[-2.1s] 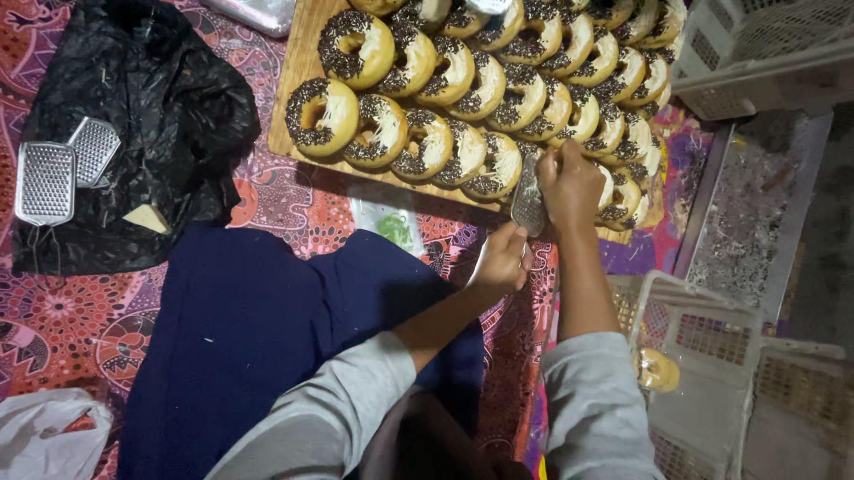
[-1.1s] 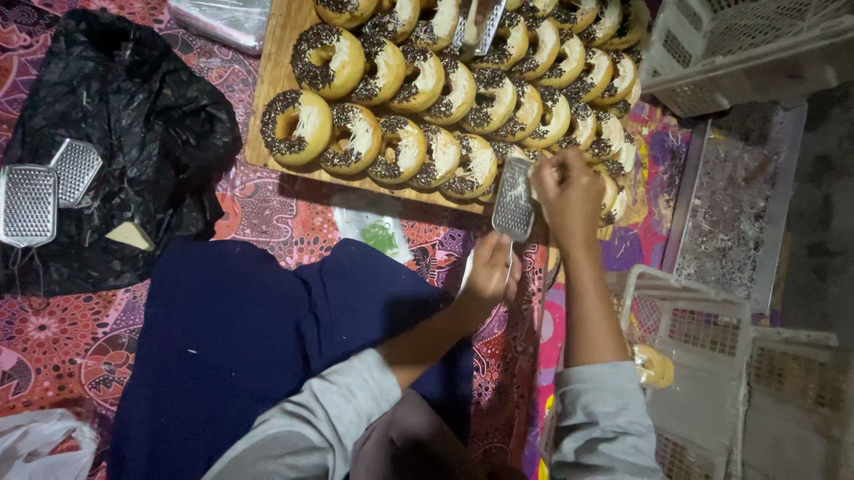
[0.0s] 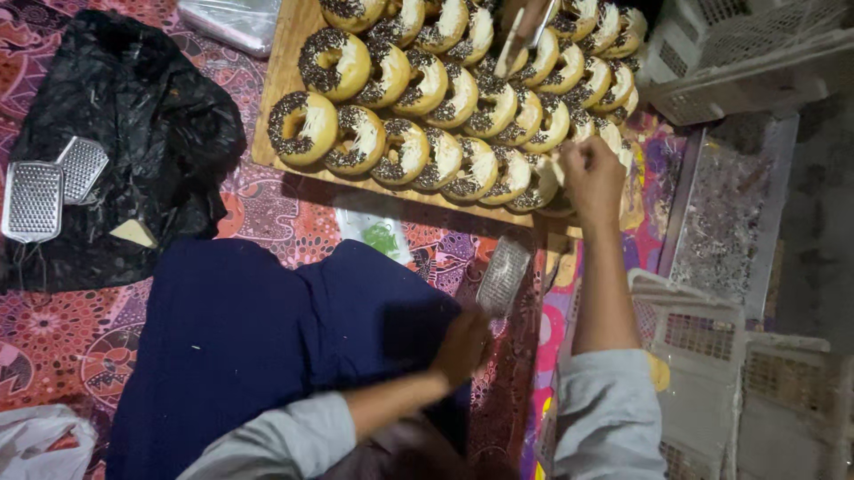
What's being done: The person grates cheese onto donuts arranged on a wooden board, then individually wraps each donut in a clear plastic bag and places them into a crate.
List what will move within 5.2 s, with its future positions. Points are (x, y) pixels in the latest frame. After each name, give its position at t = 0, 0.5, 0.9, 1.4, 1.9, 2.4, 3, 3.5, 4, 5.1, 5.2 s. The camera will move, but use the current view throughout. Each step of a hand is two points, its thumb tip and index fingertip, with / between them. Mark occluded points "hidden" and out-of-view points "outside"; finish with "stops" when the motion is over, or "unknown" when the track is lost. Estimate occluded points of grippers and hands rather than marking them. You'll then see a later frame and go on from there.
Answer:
metal hand grater: (503, 276) (552, 193) (545, 202) (504, 287) (496, 199) (549, 202) (579, 205) (561, 271) (599, 226) (553, 331) (563, 313)
small piece of cheese: hidden hidden hidden hidden (532, 218) (614, 203) hidden hidden hidden hidden hidden
left hand: (494, 328)/(496, 326) (548, 224)/(554, 240) (541, 234)/(548, 251) (485, 324)/(487, 335) (484, 247)/(493, 247) (529, 249)/(539, 254) (576, 240)/(581, 257) (555, 316)/(555, 322) (584, 263)/(587, 281) (540, 364)/(541, 370) (545, 356)/(546, 356)
right hand: (570, 147)/(573, 156) (569, 169)/(582, 173) (560, 160)/(571, 167) (580, 155)/(582, 164) (549, 204)/(536, 200) (623, 187)/(619, 192) (592, 174)/(601, 178) (592, 171)/(601, 176) (639, 177)/(645, 192) (638, 181)/(644, 191) (651, 182)/(654, 192)

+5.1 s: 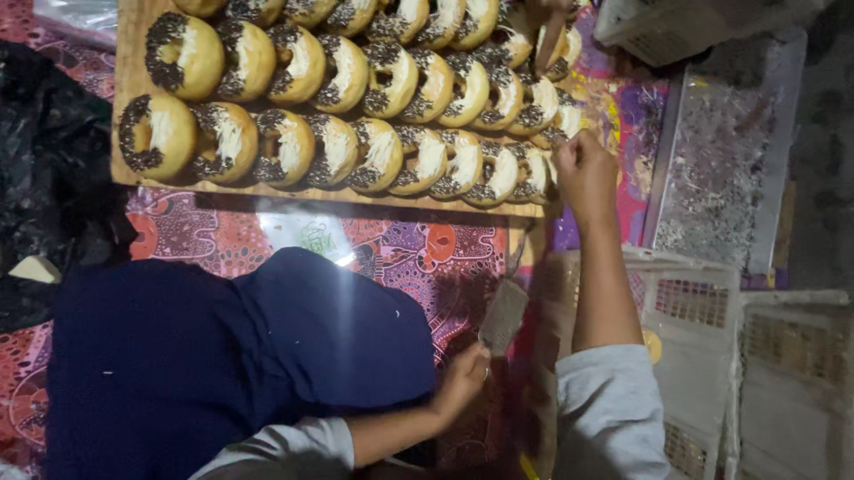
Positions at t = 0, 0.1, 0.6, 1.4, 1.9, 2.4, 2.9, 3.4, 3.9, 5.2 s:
metal hand grater: (503, 316) (508, 297) (577, 191) (547, 281) (511, 308) (254, 165) (187, 128) (198, 147) (200, 218) (243, 230)
small piece of cheese: hidden hidden hidden hidden (615, 185) (318, 97) hidden hidden hidden hidden
left hand: (489, 353)/(492, 358) (489, 346)/(493, 345) (571, 232)/(570, 240) (534, 325)/(535, 325) (486, 349)/(489, 378) (260, 234)/(285, 247) (205, 171)/(230, 192) (215, 192)/(241, 210) (199, 271)/(229, 275) (240, 277)/(266, 275)
right hand: (563, 143)/(574, 154) (578, 142)/(584, 153) (598, 168)/(609, 178) (584, 162)/(593, 172) (631, 169)/(614, 172) (321, 103)/(342, 121) (155, 70)/(190, 84) (183, 62)/(203, 63) (239, 20)/(263, 46) (291, 43)/(313, 64)

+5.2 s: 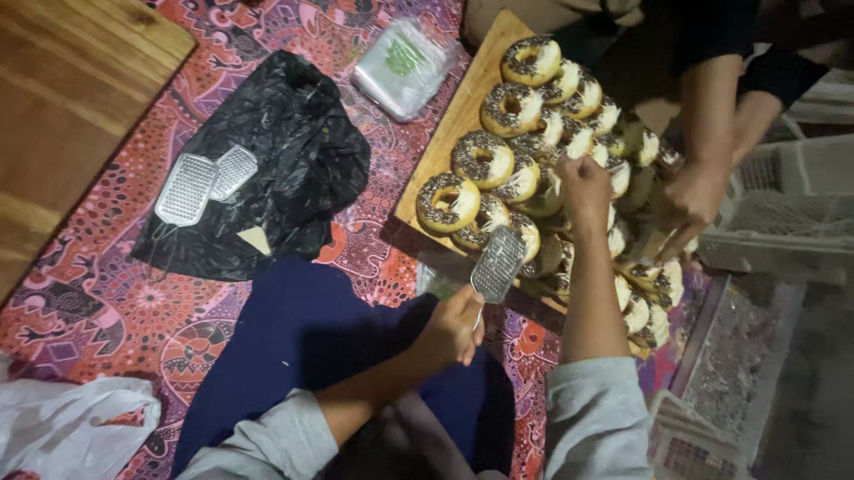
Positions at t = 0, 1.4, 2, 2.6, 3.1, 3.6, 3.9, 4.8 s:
metal hand grater: (498, 264) (548, 272) (596, 209) (623, 273) (658, 292) (630, 325) (532, 304) (80, 230)
small piece of cheese: hidden hidden hidden hidden (678, 313) (629, 372) (592, 366) (173, 223)
left hand: (482, 295)/(493, 301) (521, 302)/(524, 313) (569, 241)/(574, 253) (551, 300)/(555, 314) (566, 306)/(572, 318) (531, 327)/(537, 340) (456, 308)/(465, 319) (144, 270)/(163, 268)
right hand: (565, 162)/(566, 178) (603, 181)/(605, 192) (593, 184)/(601, 190) (641, 189)/(634, 196) (649, 295)/(636, 301) (589, 348)/(579, 361) (573, 339)/(559, 342) (215, 225)/(223, 200)

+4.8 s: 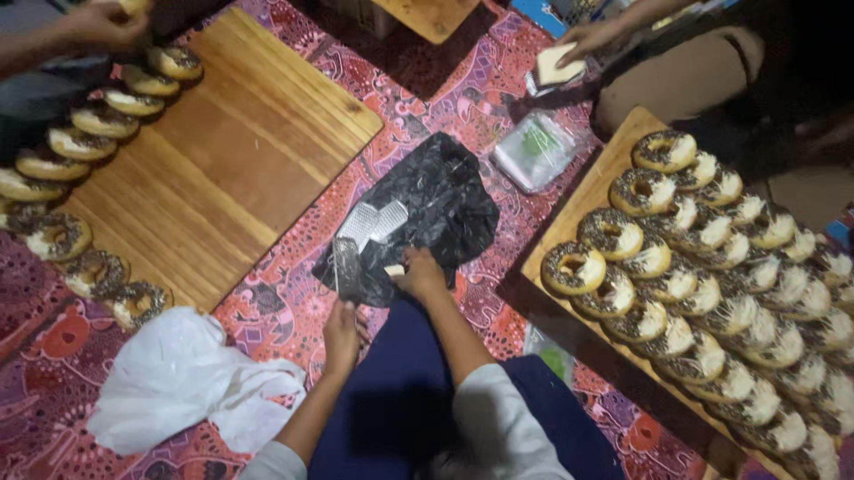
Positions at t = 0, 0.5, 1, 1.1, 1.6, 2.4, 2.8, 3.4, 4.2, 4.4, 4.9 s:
metal hand grater: (347, 268) (388, 246) (381, 203) (382, 202) (382, 197) (400, 217) stops
small piece of cheese: (395, 271) (426, 249) (405, 241) (406, 243) (423, 175) (435, 201) stops
stack of clear plastic bags: (550, 357) (550, 357) (550, 357) (550, 357) (550, 357) (550, 357) (522, 341) (565, 319) (508, 331) (508, 317) (495, 345)
left hand: (350, 302)/(359, 302) (381, 281)/(380, 272) (376, 248)/(375, 233) (378, 244)/(375, 227) (386, 246)/(376, 229) (531, 355)/(519, 350) (521, 345)/(507, 352) (555, 332)/(548, 328) (486, 329)/(486, 316) (481, 308)/(473, 287) (497, 322)/(499, 314)
right hand: (397, 275)/(406, 256) (424, 262)/(431, 245) (403, 257)/(410, 241) (400, 255)/(406, 239) (428, 202)/(443, 182) (673, 427)/(678, 411) (560, 380)/(569, 359) (603, 376)/(603, 364) (533, 366)/(548, 349) (631, 386)/(646, 386) (570, 398)/(570, 389)

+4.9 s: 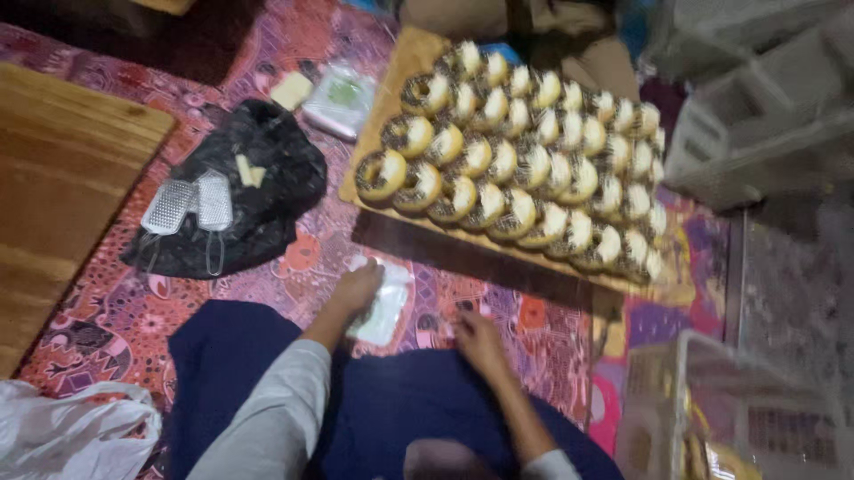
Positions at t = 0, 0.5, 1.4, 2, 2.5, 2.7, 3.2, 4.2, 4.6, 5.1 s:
stack of clear plastic bags: (380, 301) (385, 303) (340, 295) (364, 298) stops
white plastic carrier bag: (64, 432) (64, 432) outside (7, 425) stops
chocolate and cheese donut: (380, 175) (380, 175) (380, 175) (380, 175) (380, 175) (389, 192) (364, 243) (233, 379) (253, 361) (270, 374)
clear plastic bag: hidden hidden hidden (329, 274) (336, 221) (333, 223) (363, 230) (245, 364) (262, 357) (276, 370)
left hand: (380, 280)/(381, 273) (391, 294)/(381, 263) (99, 407)/(37, 381) (298, 285)/(309, 252) (305, 204)/(313, 192) (286, 201)/(318, 194) (360, 231)/(383, 225) (234, 335)/(242, 325) (235, 346)/(243, 333) (240, 343)/(255, 346)
right hand: (460, 323)/(460, 315) (400, 291)/(400, 281) (329, 306)/(334, 267) (316, 301)/(309, 261) (386, 213)/(417, 160) (381, 212)/(418, 175) (354, 263)/(397, 225) (255, 356)/(248, 343) (345, 315)/(344, 312) (301, 337)/(295, 335)

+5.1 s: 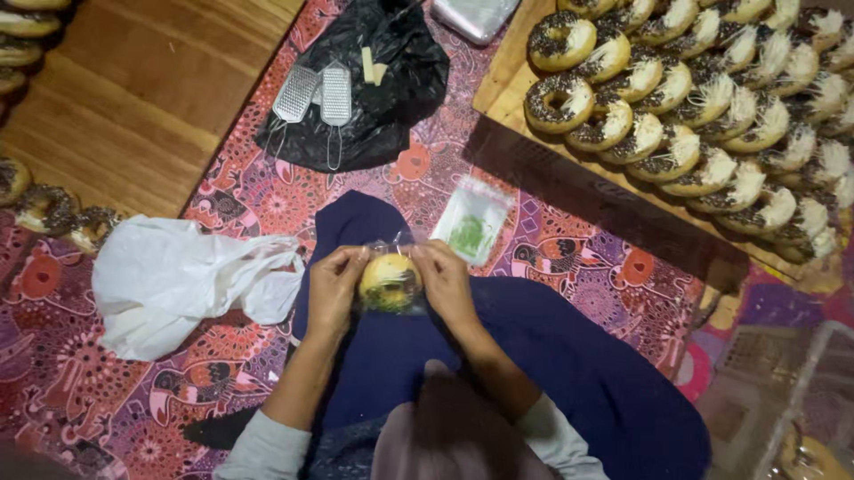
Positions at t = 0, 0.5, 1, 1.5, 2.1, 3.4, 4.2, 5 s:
chocolate and cheese donut: (390, 281) (389, 269) (434, 266) (504, 267) (543, 259) (577, 261) hidden hidden
chocolate and cheese donut: (559, 103) (559, 103) (559, 103) (559, 103) (559, 103) (559, 103) (559, 103) (506, 131)
clear plastic bag: (391, 277) (385, 273) (427, 270) (490, 277) (522, 266) (563, 270) hidden hidden
clear plastic bag: hidden hidden hidden hidden hidden hidden (525, 161) (463, 98)
left hand: (362, 246)/(373, 251) (359, 303)/(362, 304) (397, 283)/(396, 289) (459, 267)/(456, 275) (500, 263)/(497, 268) (475, 221)/(482, 214) (513, 178)/(496, 128) (433, 88)/(460, 78)
right hand: (417, 251)/(410, 247) (420, 274)/(424, 291) (439, 273)/(455, 243) (578, 268)/(578, 260) (527, 285)/(528, 281) (525, 233)/(556, 215) (511, 189)/(527, 148) (500, 174)/(549, 125)

